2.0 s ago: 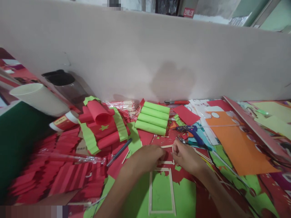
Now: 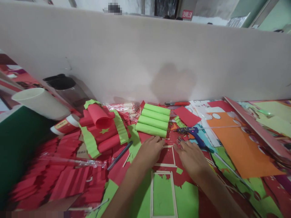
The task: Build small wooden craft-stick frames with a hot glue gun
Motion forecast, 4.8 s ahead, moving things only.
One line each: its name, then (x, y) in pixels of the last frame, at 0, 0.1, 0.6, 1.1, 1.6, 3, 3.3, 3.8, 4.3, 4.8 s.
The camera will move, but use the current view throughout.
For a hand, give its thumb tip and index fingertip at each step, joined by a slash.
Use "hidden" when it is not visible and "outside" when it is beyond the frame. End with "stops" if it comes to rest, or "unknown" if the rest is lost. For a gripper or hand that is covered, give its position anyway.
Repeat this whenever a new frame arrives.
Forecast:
left hand: (159, 147)/(163, 147) (160, 147)/(163, 148) (162, 147)/(164, 147) (167, 154)/(170, 150) (169, 151)/(172, 149) (168, 169)/(172, 155) (168, 169)/(173, 154) stops

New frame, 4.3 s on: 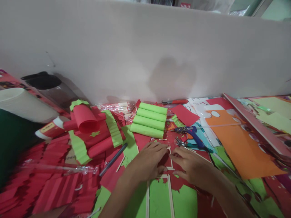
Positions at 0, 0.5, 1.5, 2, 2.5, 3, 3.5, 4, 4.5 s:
thin wooden craft stick: (168, 147) (168, 147) (158, 149) stops
thin wooden craft stick: (168, 168) (168, 169) (160, 170) stops
left hand: (164, 170)/(170, 157) (165, 170)/(171, 156) (137, 151)/(136, 153) (145, 156)/(144, 162) (147, 154)/(145, 157) (147, 155)/(146, 158) (145, 151)/(148, 150) (144, 150)/(147, 149) (151, 165)/(153, 154)
right hand: (176, 172)/(170, 160) (175, 170)/(170, 161) (173, 163)/(166, 154) (164, 172)/(158, 152) (166, 169)/(159, 152) (166, 170)/(159, 153) (166, 170)/(159, 153) (170, 168)/(163, 147) (173, 173)/(165, 150)

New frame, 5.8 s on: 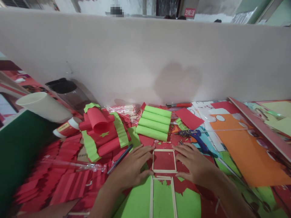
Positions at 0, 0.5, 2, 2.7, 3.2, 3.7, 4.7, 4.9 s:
blue hot glue gun: (195, 134) (195, 134) (195, 134) (195, 134) (195, 134) (195, 134) (208, 122) (204, 127)
left hand: (154, 174)/(154, 162) (154, 173)/(155, 161) (154, 173)/(153, 162) (154, 174)/(154, 162) (153, 165)/(152, 159) (145, 153)/(149, 151) stops
right hand: (177, 176)/(175, 161) (177, 172)/(176, 162) (177, 173)/(176, 162) (177, 172)/(176, 162) (183, 158)/(185, 156) (198, 140)/(202, 143) (218, 138)/(219, 137) (208, 144)/(209, 135)

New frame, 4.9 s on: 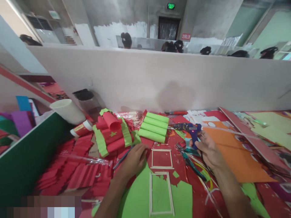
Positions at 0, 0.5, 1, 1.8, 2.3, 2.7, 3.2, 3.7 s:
blue hot glue gun: (192, 128) (187, 134) (183, 140) (171, 141) (171, 140) (182, 131) stops
left hand: (146, 151)/(150, 149) (147, 151)/(150, 152) (143, 147)/(145, 151) (145, 160)/(153, 156) (144, 157)/(151, 153) (148, 145)/(147, 147) (155, 146)/(148, 144) (155, 145)/(148, 145)
right hand: (195, 141)/(197, 135) (186, 148)/(184, 141) (178, 144)/(176, 148) (166, 144)/(167, 147) (167, 143)/(168, 147) (177, 134)/(184, 142) (180, 132)/(184, 139) (179, 133)/(183, 139)

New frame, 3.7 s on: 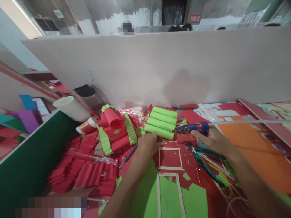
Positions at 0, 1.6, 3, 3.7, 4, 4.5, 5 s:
blue hot glue gun: (196, 128) (183, 139) (178, 142) (181, 142) (184, 140) (191, 138) (194, 138)
right hand: (191, 132)/(195, 139) (179, 142)/(182, 146) (174, 145)/(178, 146) (176, 145)/(181, 147) (179, 144)/(185, 148) (186, 142)/(194, 147) (190, 142)/(201, 148)

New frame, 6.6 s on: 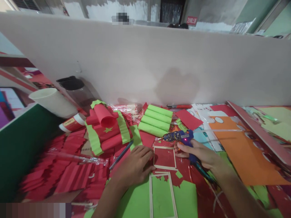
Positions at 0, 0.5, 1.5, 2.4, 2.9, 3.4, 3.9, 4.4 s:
blue hot glue gun: (183, 136) (183, 137) (184, 136) (190, 134) (200, 138) (199, 141) (195, 145) (194, 146)
left hand: (156, 168)/(156, 160) (162, 173)/(164, 163) (163, 173)/(167, 166) (157, 164)/(160, 161) (155, 165)/(158, 144) (166, 168)/(168, 144) (165, 167)/(168, 148) (165, 168)/(169, 148)
right hand: (178, 146)/(177, 143) (178, 146)/(178, 144) (179, 146)/(178, 143) (185, 143)/(183, 142) (193, 147)/(192, 150) (196, 147)/(193, 149) (194, 149)/(195, 153) (192, 149)/(196, 154)

